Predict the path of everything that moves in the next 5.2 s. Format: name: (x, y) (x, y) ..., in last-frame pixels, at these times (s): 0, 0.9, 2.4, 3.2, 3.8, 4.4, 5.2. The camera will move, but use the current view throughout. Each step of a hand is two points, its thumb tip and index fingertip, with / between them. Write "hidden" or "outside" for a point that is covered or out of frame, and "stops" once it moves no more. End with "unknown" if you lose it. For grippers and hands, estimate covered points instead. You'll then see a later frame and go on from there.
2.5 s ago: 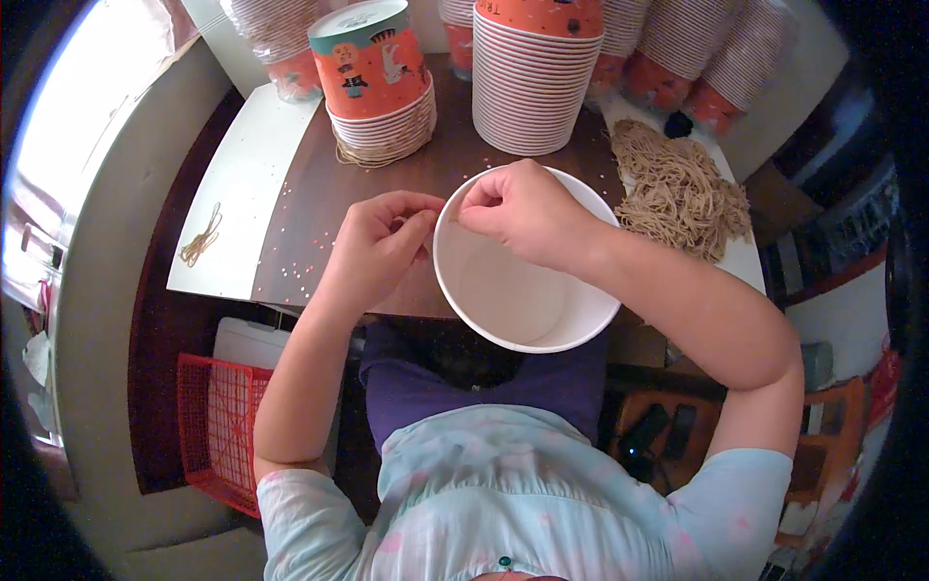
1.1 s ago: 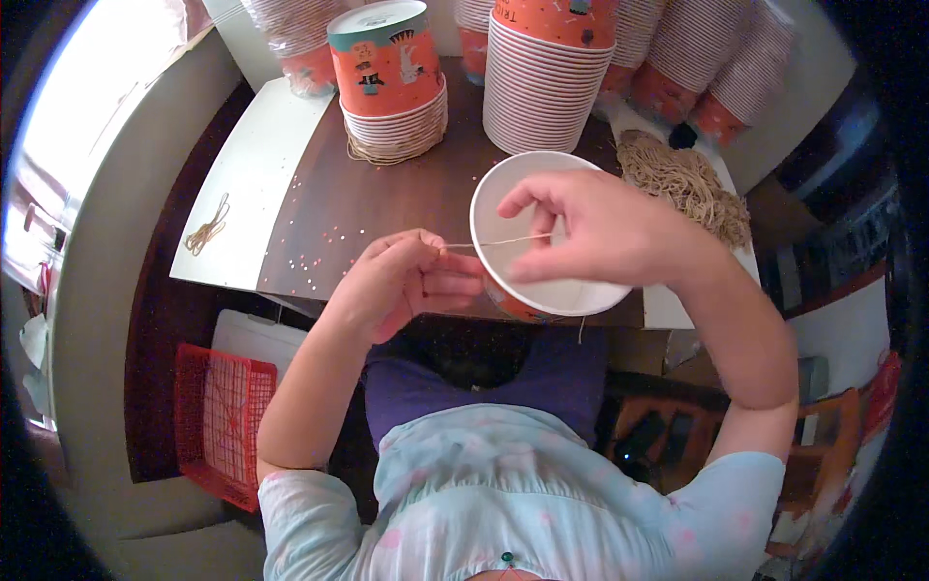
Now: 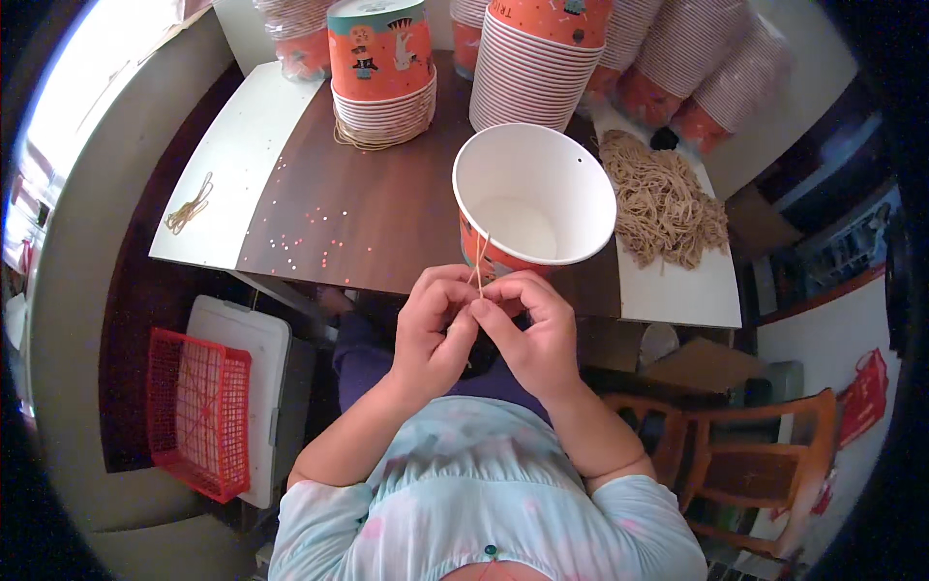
orange paper bucket with white interior: (531, 203) (522, 201) (416, 184) (405, 182) (404, 179) (407, 181) (412, 177)
piece of tan twine: (479, 279) (471, 265) (439, 270) (435, 262) (430, 256) stops
left hand: (474, 306)/(473, 301) (460, 268)/(459, 254) (436, 264)/(444, 269) (432, 257)/(440, 265) (432, 260)/(433, 262) (426, 259)/(431, 262) (427, 264)/(417, 250)
right hand: (477, 303)/(484, 295) (491, 287)/(497, 280) (459, 252)/(440, 248) (459, 247)/(439, 244) stops

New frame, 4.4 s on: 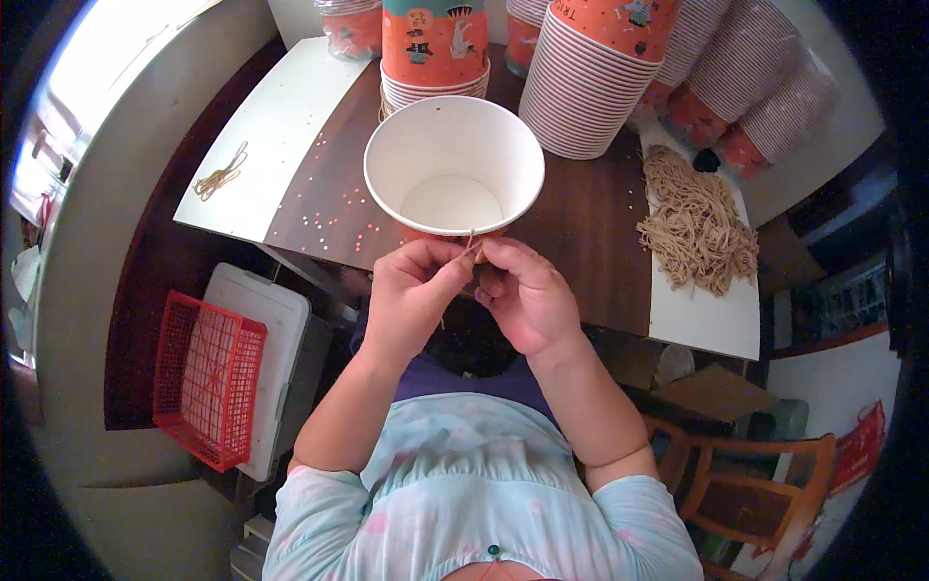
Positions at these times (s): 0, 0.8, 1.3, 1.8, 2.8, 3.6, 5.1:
left hand: (466, 256)/(470, 260) (466, 261)/(457, 245) (468, 263)/(466, 248) (456, 262)/(457, 252) (450, 259)/(449, 248) (447, 253)/(446, 240) (452, 248)/(457, 240)
right hand: (495, 243)/(482, 241) (496, 244)/(483, 243) (489, 245)/(478, 246) (488, 234)/(472, 234) (476, 258)/(480, 242) (481, 258)/(478, 248) (471, 258)/(477, 253)

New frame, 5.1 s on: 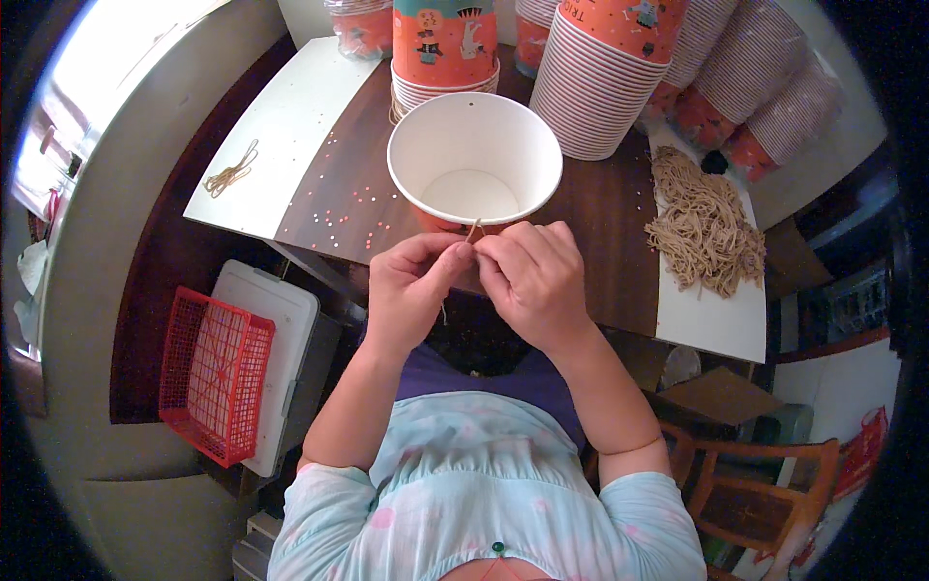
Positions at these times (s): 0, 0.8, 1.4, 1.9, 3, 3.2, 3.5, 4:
orange paper bucket with white interior: (475, 167) (479, 169) (479, 170) (479, 171) (571, 208) (563, 189) stops
piece of tan twine: (470, 243) (465, 250) (470, 250) (471, 273) (506, 303) (525, 280) (542, 311) (555, 311)
left hand: (463, 246)/(468, 239) (448, 247)/(459, 248) (454, 249)/(463, 254) (460, 300)/(464, 295) (351, 351)/(358, 360) (411, 341)/(418, 347) (514, 276)/(531, 313) (498, 334)/(512, 311)
right hand: (482, 256)/(488, 251) (490, 256)/(492, 246) (495, 248)/(498, 241) (478, 273)/(476, 250) (649, 248)/(654, 237) (636, 279)/(667, 174) (511, 339)/(509, 281) (565, 307)/(565, 295)

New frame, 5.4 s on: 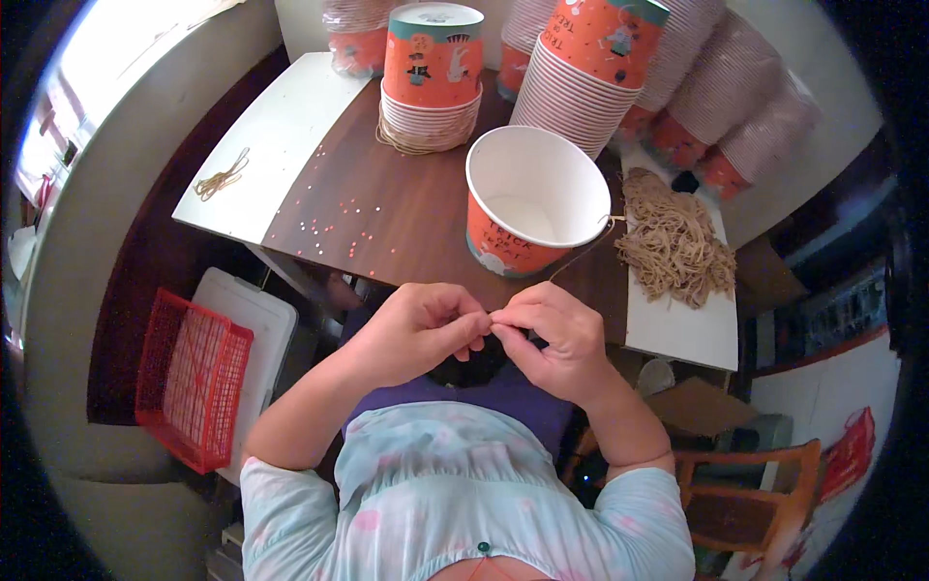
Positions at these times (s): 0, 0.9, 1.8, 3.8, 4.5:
orange paper bucket with white interior: (534, 200) (526, 206) (562, 247) (565, 234) (557, 227)
piece of tan twine: (555, 276) (568, 241) (491, 239) (514, 242) (541, 224)
left hand: (484, 320)/(486, 334) (472, 148)/(469, 140) (469, 247)/(470, 231) (513, 236)/(515, 238) (495, 265)/(499, 264)
right hand: (500, 328)/(503, 317) (519, 162)/(519, 166) (511, 238)/(507, 239) (522, 250)/(521, 239) (531, 277)/(538, 267)

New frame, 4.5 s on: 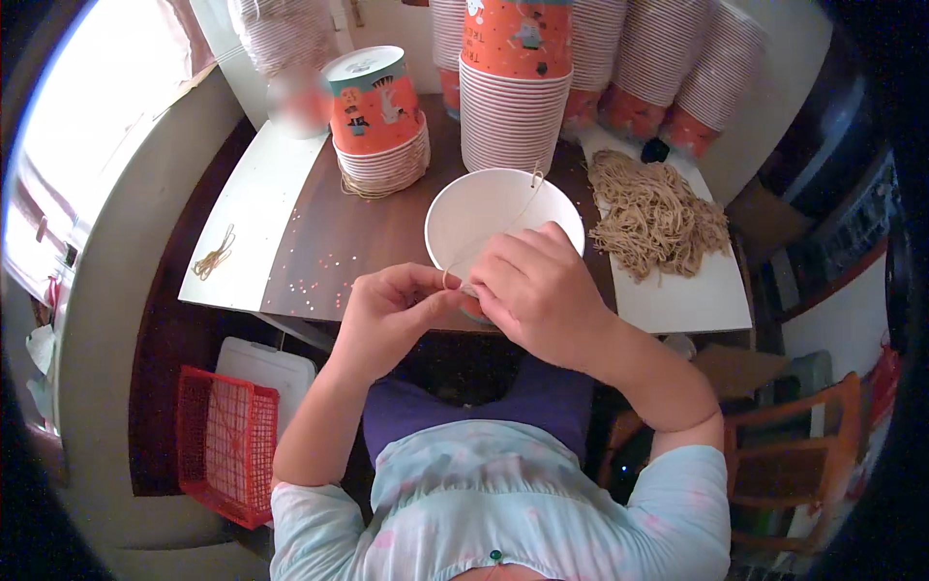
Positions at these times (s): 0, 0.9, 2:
orange paper bucket with white interior: (498, 240) (449, 235) (446, 227)
piece of tan twine: (486, 240) (453, 247) (444, 247)
left hand: (452, 289)/(458, 286) (432, 322)/(420, 309) (435, 328)/(433, 318)
right hand: (488, 293)/(489, 282) (453, 317)/(445, 313) (455, 287)/(437, 295)

